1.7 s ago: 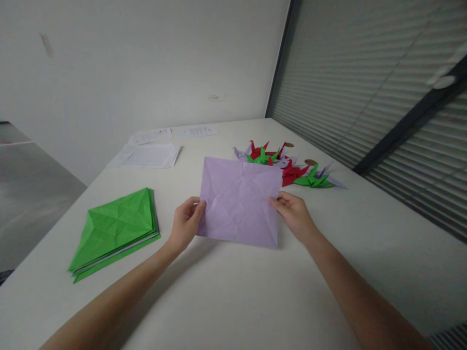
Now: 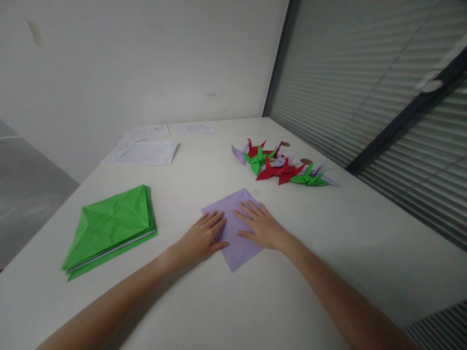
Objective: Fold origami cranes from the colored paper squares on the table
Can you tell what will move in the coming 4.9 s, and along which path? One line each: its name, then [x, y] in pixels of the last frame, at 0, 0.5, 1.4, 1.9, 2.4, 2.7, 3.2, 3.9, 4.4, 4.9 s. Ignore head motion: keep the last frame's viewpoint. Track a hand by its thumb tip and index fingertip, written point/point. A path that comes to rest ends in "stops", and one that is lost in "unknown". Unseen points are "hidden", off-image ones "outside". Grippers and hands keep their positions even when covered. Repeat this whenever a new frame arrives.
purple paper square: [233, 226] [235, 219] [234, 215] [234, 215] [234, 215] [232, 216] [231, 217] [245, 215] [240, 226] [239, 219]
left hand: [228, 246]/[227, 219] [228, 238]/[225, 227] [223, 236]/[227, 220] [223, 236]/[227, 220] [225, 237]/[228, 221] [214, 219]/[215, 209] [208, 209]/[200, 195] [214, 215]/[216, 213] [213, 237]/[226, 229] [211, 229]/[224, 226]
right hand: [237, 233]/[234, 211] [250, 216]/[245, 208] outside unknown

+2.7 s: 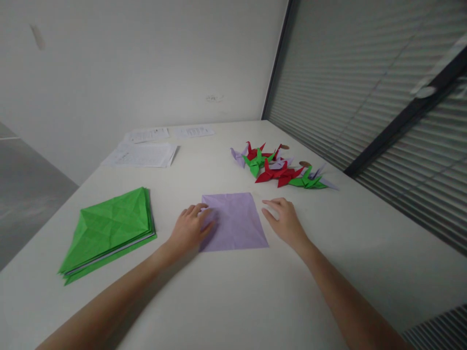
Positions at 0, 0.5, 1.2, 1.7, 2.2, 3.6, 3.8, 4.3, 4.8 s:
purple paper square: [231, 219] [231, 219] [244, 218] [239, 228] [238, 222] [245, 247] stops
left hand: [213, 222]/[215, 211] [207, 211]/[200, 197] [213, 218]/[215, 215] [212, 240]/[225, 232] [210, 231]/[223, 228] [213, 211]/[214, 211] [211, 208]/[214, 212] [209, 208]/[207, 212] [212, 211]/[209, 213]
right hand: [262, 207]/[259, 202] [252, 225]/[249, 214] [268, 211]/[264, 210] [267, 229]/[257, 228] [269, 225]/[260, 227] [266, 206]/[263, 204] stops

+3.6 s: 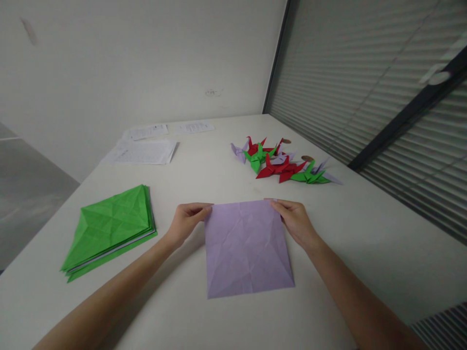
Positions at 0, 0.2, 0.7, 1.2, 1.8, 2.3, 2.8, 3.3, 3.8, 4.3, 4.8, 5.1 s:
purple paper square: [246, 244] [246, 244] [244, 242] [246, 244] [242, 229] [233, 225] [235, 225] [238, 222] [235, 217] [247, 209] stops
left hand: [213, 208]/[215, 208] [211, 206]/[214, 209] [209, 206]/[207, 209] [212, 209]/[209, 210] [216, 216]/[212, 201] [233, 249]/[234, 219] [234, 248]/[233, 218] [230, 254]/[234, 243] [230, 247]/[228, 248] [219, 237]/[223, 236] [217, 232]/[219, 234] [209, 223]/[216, 221]
right hand: [268, 202]/[264, 200] [269, 201]/[264, 201] [269, 201]/[267, 205] [269, 201]/[265, 203] [271, 199]/[266, 202] [234, 236]/[230, 214] [245, 224]/[244, 203] [249, 223]/[243, 210] [247, 258]/[233, 234] [262, 233]/[252, 236] [263, 231]/[255, 236] [263, 232]/[257, 238]

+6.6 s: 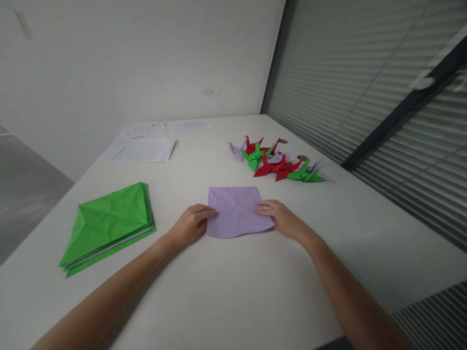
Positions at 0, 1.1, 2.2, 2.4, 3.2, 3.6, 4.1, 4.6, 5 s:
purple paper square: [238, 211] [236, 214] [229, 213] [231, 214] [242, 216] [242, 220] [241, 220] [239, 224] [236, 213]
left hand: [206, 219]/[218, 214] [210, 211]/[206, 192] [226, 246]/[229, 235] [228, 252]/[234, 232] [219, 224]/[206, 196] [217, 227]/[219, 215] [216, 227]/[217, 214] [217, 222]/[217, 204] [214, 209]/[205, 194]
right hand: [273, 219]/[252, 213] [255, 213]/[261, 187] [251, 253]/[237, 227] [257, 233]/[246, 231] [261, 212]/[262, 213] [263, 216]/[261, 206] [260, 213]/[261, 205] [258, 219]/[261, 212] [259, 209]/[261, 203]

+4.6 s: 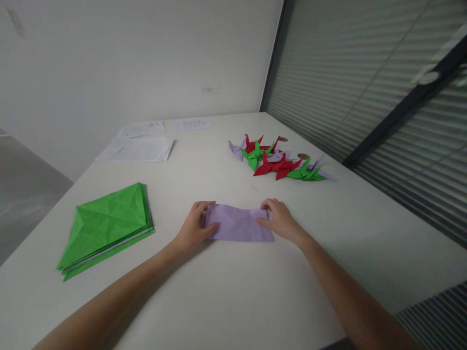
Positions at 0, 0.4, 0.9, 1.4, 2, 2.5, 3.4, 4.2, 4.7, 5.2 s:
purple paper square: [239, 224] [236, 214] [233, 218] [239, 215] [233, 214] [233, 213] [233, 213] [238, 214] [239, 216] [238, 218]
left hand: [216, 222]/[216, 204] [213, 210]/[205, 194] [204, 198]/[207, 196] [206, 202]/[207, 205] [202, 199]/[202, 199] [200, 198]/[199, 198] [200, 198]/[199, 197] [204, 203]/[204, 202] stops
right hand: [258, 218]/[262, 212] [259, 209]/[261, 203] [261, 203]/[259, 207] [267, 199]/[264, 202] [263, 201]/[263, 199] [266, 199]/[266, 196] [267, 198]/[267, 196] [269, 196]/[269, 196] [270, 195]/[271, 197] [267, 198]/[267, 200]

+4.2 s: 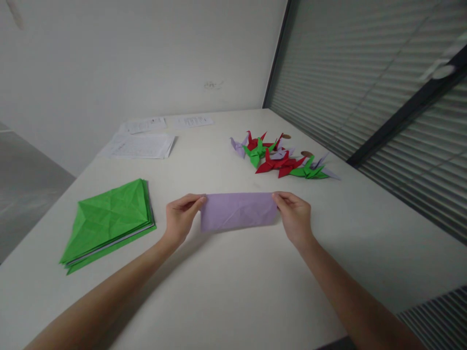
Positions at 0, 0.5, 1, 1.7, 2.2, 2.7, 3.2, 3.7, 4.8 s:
purple paper square: [239, 211] [240, 214] [240, 215] [239, 223] stops
left hand: [205, 200]/[205, 199] [208, 200]/[205, 199] [208, 200]/[205, 200] [208, 215]/[219, 208] [211, 219]/[219, 218] [223, 230]/[229, 218] [230, 238]/[241, 220] stops
right hand: [271, 194]/[272, 194] [273, 193]/[273, 195] [269, 196]/[269, 198] [262, 208]/[263, 209] [257, 209]/[258, 211] [254, 213]/[257, 217] [247, 222]/[257, 216] [253, 225]/[256, 211] [238, 263]/[244, 241]

